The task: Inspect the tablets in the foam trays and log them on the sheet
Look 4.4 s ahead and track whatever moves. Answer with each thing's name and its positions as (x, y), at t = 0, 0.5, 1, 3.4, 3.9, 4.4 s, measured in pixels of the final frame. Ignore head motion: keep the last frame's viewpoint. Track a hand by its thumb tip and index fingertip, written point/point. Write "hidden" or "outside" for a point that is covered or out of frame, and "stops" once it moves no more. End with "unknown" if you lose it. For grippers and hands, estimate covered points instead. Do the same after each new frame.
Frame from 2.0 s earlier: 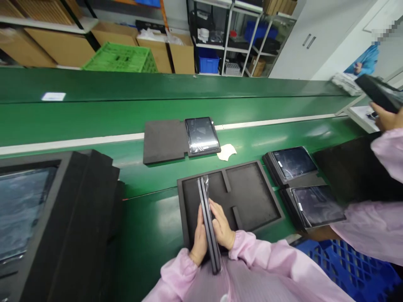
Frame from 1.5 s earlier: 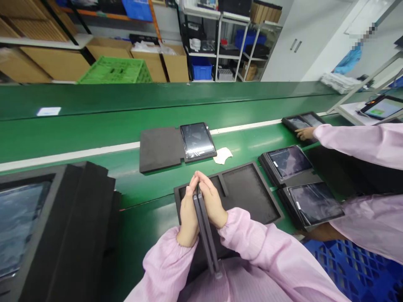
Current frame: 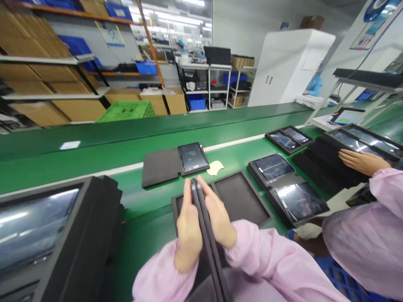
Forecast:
gray tablet: (205, 239) (205, 252) (222, 213) hidden (189, 222) (202, 219)
gray tablet: (211, 238) (209, 254) (236, 214) (245, 195) (239, 193) (239, 193)
clear plastic film: hidden hidden hidden hidden (189, 221) (128, 257)
right hand: (207, 194)/(198, 177) (205, 219)/(192, 228) (237, 170)/(228, 183) (236, 208)/(232, 199) (216, 204)/(231, 207) (162, 290)/outside

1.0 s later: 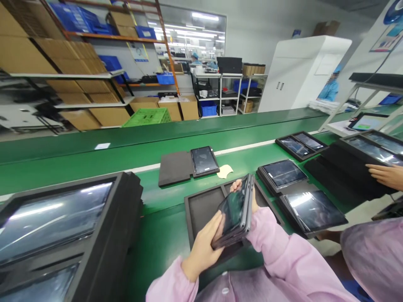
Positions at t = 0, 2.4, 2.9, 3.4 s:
gray tablet: (232, 214) hidden (201, 219) (213, 218)
gray tablet: (246, 214) (254, 199) (249, 194) (249, 194)
clear plastic film: hidden hidden (201, 219) (151, 243)
right hand: (246, 174)/(238, 186) (245, 213)/(241, 203) (226, 205)/(240, 209) (179, 276)/(192, 289)

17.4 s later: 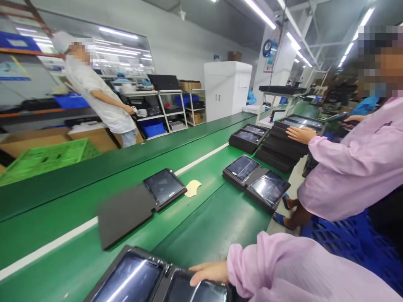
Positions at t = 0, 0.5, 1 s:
gray tablet: (128, 281) (226, 182) (253, 154)
gray tablet: (194, 292) (260, 206) (281, 173)
black foam tray: (164, 281) (243, 196) (267, 164)
right hand: (192, 288)/(184, 283) (268, 184)/(263, 184) (299, 133)/(288, 136)

